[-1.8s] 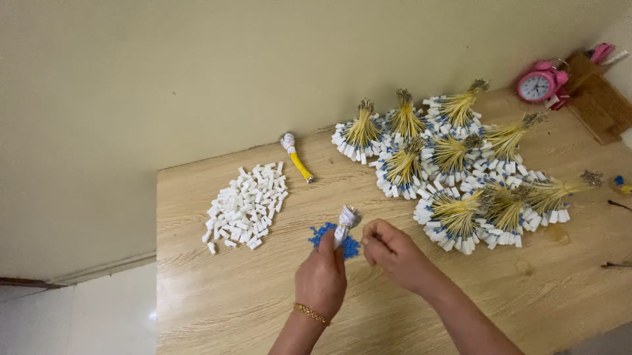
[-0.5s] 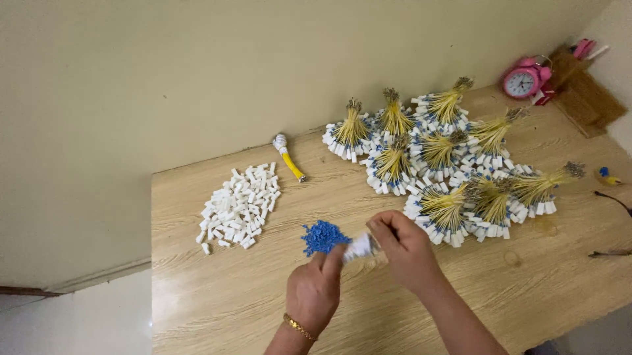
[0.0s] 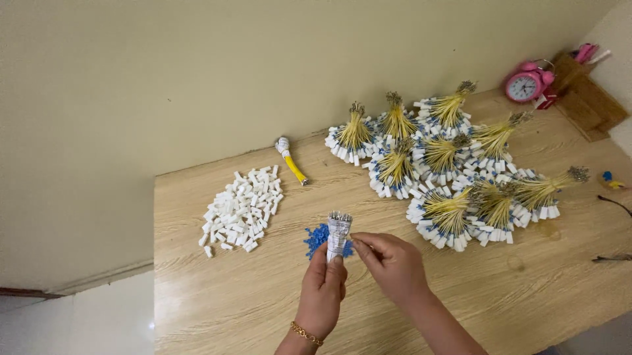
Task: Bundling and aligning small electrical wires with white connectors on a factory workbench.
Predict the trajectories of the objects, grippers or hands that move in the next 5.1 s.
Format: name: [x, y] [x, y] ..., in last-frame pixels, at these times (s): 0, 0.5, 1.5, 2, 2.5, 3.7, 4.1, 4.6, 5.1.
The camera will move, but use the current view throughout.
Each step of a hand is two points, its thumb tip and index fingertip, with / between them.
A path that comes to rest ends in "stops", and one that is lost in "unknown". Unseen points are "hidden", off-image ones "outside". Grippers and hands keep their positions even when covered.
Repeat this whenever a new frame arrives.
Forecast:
white wire bundle: [334, 251] [338, 246] [332, 242] [348, 255] [320, 254] [380, 229] [388, 222] [382, 226] [382, 226]
yellow wire bundle with paper wrap: [291, 164] [291, 164] [291, 164] [291, 164] [291, 164] [291, 164] [291, 164] [291, 164] [316, 156]
white paper wrapper: [338, 235] [341, 231] [331, 232] [350, 236] [331, 244] [457, 293] [476, 275] hidden hidden
thin rubber band: [346, 238] [356, 237] [493, 253] [500, 261] stops
left hand: [338, 258]/[343, 245] [339, 258]/[335, 240] [333, 252]/[329, 260] [349, 257]/[358, 255] [326, 262]/[316, 248] [393, 254]/[364, 228] [399, 259]/[369, 221] [300, 171]/[282, 172] [327, 162]/[306, 160]
right hand: [356, 245]/[353, 235] [381, 230]/[370, 231] [492, 256]/[489, 254] [387, 234]/[381, 224] [346, 243]/[346, 242] [466, 286]/[464, 278] [488, 273]/[488, 268] unknown

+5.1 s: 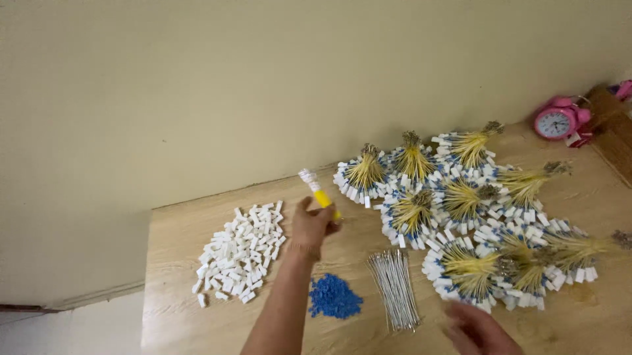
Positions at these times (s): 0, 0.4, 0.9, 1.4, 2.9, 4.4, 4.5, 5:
yellow wire bundle with paper wrap: [321, 196] [337, 281] outside outside [338, 338] outside outside [353, 347]
thin rubber band: hidden hidden [371, 343] [364, 342] [356, 339] [360, 338] stops
left hand: [332, 207]/[310, 199] [353, 286]/[347, 278] outside outside/[373, 353] [343, 343]/[349, 313] [359, 351]/[374, 350] [362, 354]/outside [360, 347]/[373, 344]
right hand: [446, 327]/[448, 306] [361, 307]/[362, 280] outside/[352, 334] outside/[372, 344] [396, 336]/[388, 342] [369, 347]/[372, 352] [368, 352]/outside [370, 341]/[376, 344]

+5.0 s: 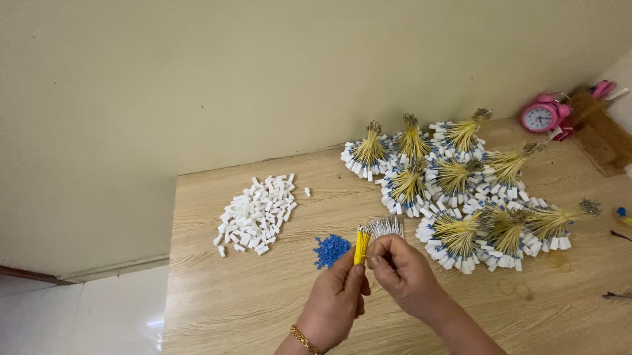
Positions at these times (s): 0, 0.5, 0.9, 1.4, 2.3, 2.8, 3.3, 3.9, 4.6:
yellow wire bundle with paper wrap: [357, 267] [356, 270] [343, 266] [341, 258] [355, 242] [344, 263] [358, 255] [328, 268] [363, 266]
thin rubber band: [364, 256] [373, 250] [347, 252] [356, 262] [377, 248] [361, 256] [387, 238] [548, 294] [539, 297]
left hand: [363, 267]/[373, 267] [355, 277]/[356, 253] [340, 264]/[341, 236] [342, 269]/[335, 245] [354, 250]/[348, 225] [344, 256]/[356, 242] [358, 265]/[356, 237] [330, 271]/[341, 266] [354, 292]/[361, 286]
right hand: [371, 259]/[376, 263] [378, 233]/[377, 240] [353, 260]/[350, 252] [375, 262]/[368, 270] [389, 244]/[379, 252] [365, 260]/[365, 270] [383, 243]/[379, 240] [543, 283]/[542, 280] [382, 250]/[373, 223]

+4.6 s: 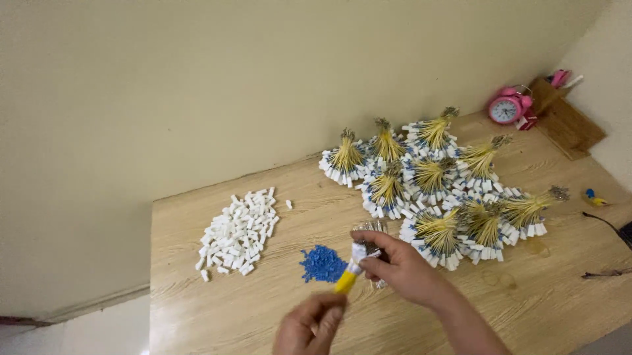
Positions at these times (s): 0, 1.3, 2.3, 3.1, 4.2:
yellow wire bundle with paper wrap: [346, 281] [334, 271] [338, 265] [341, 262] [339, 257]
thin rubber band: [354, 266] [336, 255] [339, 250] [343, 251] [351, 262]
left hand: [340, 309]/[346, 302] [338, 274]/[343, 250] [342, 266]/[351, 255] [346, 268]/[338, 243] [331, 269]/[331, 243]
right hand: [363, 262]/[352, 236] [344, 261]/[347, 257] [349, 256]/[352, 256] [349, 256]/[356, 259] [355, 275]/[359, 282]

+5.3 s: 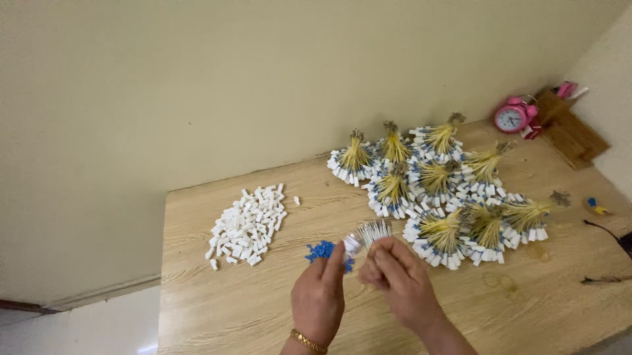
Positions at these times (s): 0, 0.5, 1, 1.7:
yellow wire bundle with paper wrap: [347, 253] [347, 275] [362, 282] [332, 281]
thin rubber band: [358, 262] [356, 256] [375, 251] [511, 285]
left hand: [335, 267]/[341, 244] [343, 266]/[343, 244] [360, 287]/[364, 266] [331, 267]/[333, 274]
right hand: [376, 251]/[372, 262] [361, 262]/[358, 257] [380, 239]/[372, 239] [511, 280]/[516, 284]

